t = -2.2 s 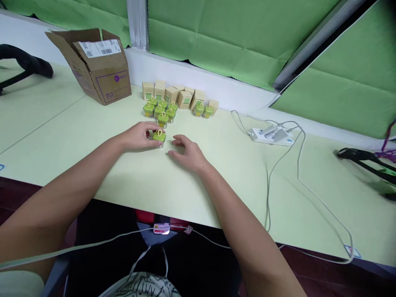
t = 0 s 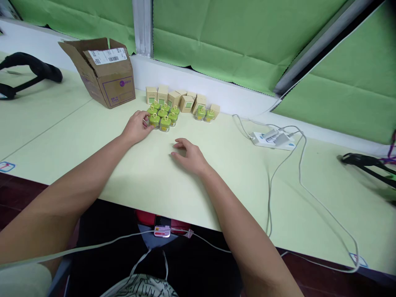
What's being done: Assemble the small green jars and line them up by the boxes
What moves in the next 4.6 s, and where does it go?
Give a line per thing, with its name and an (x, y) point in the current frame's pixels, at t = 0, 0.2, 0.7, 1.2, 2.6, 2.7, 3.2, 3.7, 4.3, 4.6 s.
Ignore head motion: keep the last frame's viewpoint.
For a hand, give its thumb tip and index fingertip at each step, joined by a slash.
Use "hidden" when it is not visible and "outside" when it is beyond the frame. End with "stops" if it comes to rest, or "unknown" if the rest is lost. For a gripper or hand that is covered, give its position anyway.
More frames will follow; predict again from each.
left hand: (153, 127)/(151, 118) (154, 127)/(150, 119) (153, 125)/(148, 118) (158, 133)/(160, 130) (152, 128)/(153, 128) (151, 127)/(151, 128) (166, 139)/(167, 135) (186, 159)/(178, 158) (195, 162)/(186, 160) (196, 159)/(190, 157)
right hand: (173, 153)/(174, 142) (173, 153)/(174, 142) (176, 150)/(175, 141) (180, 146)/(177, 141) (180, 148)/(176, 144) (180, 148)/(176, 144) (179, 148)/(175, 144) (194, 138)/(196, 140) (213, 113)/(214, 111) (215, 114)/(215, 114)

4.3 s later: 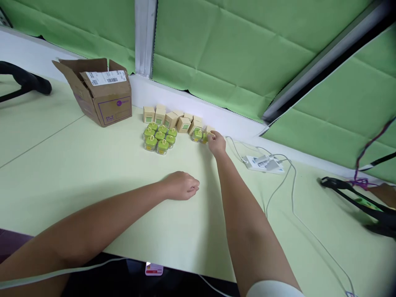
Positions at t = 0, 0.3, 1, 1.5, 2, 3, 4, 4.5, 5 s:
green jar lid: (205, 136) (207, 137) (192, 164) (203, 162) (201, 162) hidden (198, 170) stops
clear plastic jar body: (204, 140) (206, 142) (188, 167) (187, 167) hidden hidden hidden hidden hidden
white egg-shaped insert: hidden hidden hidden (197, 163) (192, 164) (192, 168) stops
left hand: (193, 190)/(185, 188) (195, 186)/(188, 185) (193, 174)/(192, 163) (196, 169)/(194, 157) (192, 168)/(200, 158) (195, 170)/(197, 166) (197, 174)/(200, 167) stops
right hand: (209, 136)/(210, 133) (211, 137)/(210, 137) (198, 159)/(200, 161) (203, 160)/(207, 161) (198, 160)/(195, 154) (196, 165)/(190, 164) (150, 250)/(145, 240) (151, 247)/(142, 247) unknown

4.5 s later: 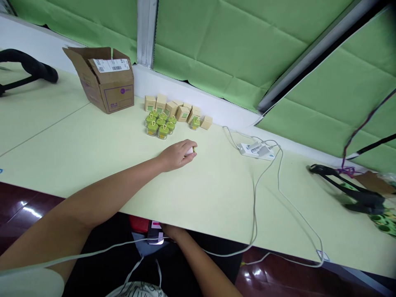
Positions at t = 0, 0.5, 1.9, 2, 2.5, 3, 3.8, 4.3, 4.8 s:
white egg-shaped insert: (190, 151) (190, 151) (190, 146) (190, 146) (189, 147) (190, 148) (191, 145) (184, 141) (186, 153)
left hand: (195, 154)/(196, 150) (195, 154)/(196, 150) (188, 149)/(195, 142) (187, 149)/(194, 142) (186, 149)/(194, 143) (190, 152)/(198, 145) (189, 145)/(198, 141) (184, 141)/(188, 140) (187, 158)/(190, 152)

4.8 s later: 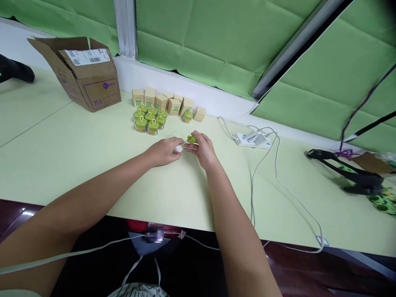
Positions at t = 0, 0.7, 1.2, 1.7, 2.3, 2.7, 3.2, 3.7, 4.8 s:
green jar lid: (192, 139) (184, 141) (184, 138) (186, 136) (182, 137) (194, 138) (189, 144) (188, 149) (188, 149)
left hand: (179, 153)/(183, 146) (185, 147)/(188, 132) (184, 144)/(184, 136) (182, 140)/(187, 138) (178, 140)/(184, 137) (178, 142)/(178, 142) (177, 141)/(176, 142) (175, 151)/(173, 154) (164, 142)/(152, 142)
right hand: (192, 128)/(192, 136) (187, 132)/(185, 139) (186, 138)/(188, 138) (186, 135)/(188, 136) (180, 135)/(181, 134) (194, 129)/(193, 130) (192, 141)/(189, 144) (194, 142)/(192, 144) (207, 141)/(217, 148)

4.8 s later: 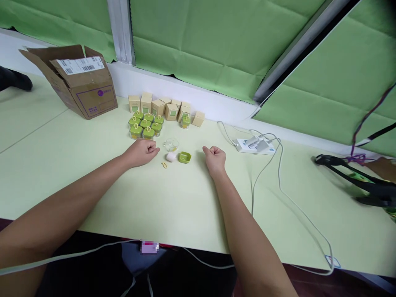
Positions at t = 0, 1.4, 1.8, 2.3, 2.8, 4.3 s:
small yellow loop pin: (164, 165) (164, 165) (164, 165) (164, 165) (163, 167) (172, 150)
left hand: (158, 150)/(146, 150) (160, 160)/(151, 158) (161, 160)/(152, 158) (165, 167)/(164, 165) (164, 169)/(161, 166) (167, 154)/(166, 154)
right hand: (204, 148)/(215, 155) (143, 234)/(134, 233) (148, 263)/(146, 258) (195, 144)/(192, 145) (179, 155)/(179, 159) (184, 157)/(180, 157)

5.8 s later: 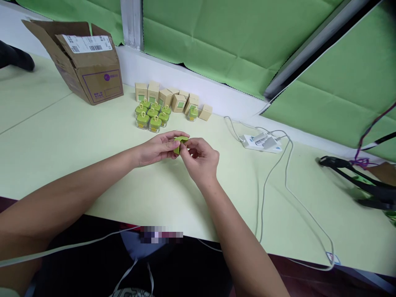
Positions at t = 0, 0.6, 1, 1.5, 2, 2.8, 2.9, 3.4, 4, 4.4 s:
left hand: (182, 143)/(188, 137) (183, 147)/(188, 138) (183, 144)/(186, 136) (181, 141)/(185, 134) (183, 145)/(186, 137) (182, 149)/(190, 142) (182, 150)/(191, 143) (180, 146)/(190, 141) (183, 144)/(179, 142) (185, 147)/(179, 143)
right hand: (182, 144)/(184, 147) (181, 146)/(176, 150) (180, 146)/(173, 146) (179, 147)/(172, 142) (179, 147)/(173, 146) (176, 147)/(181, 141) (176, 148)/(180, 142) (175, 149)/(179, 147) (179, 147)/(179, 145) (178, 147)/(179, 147)

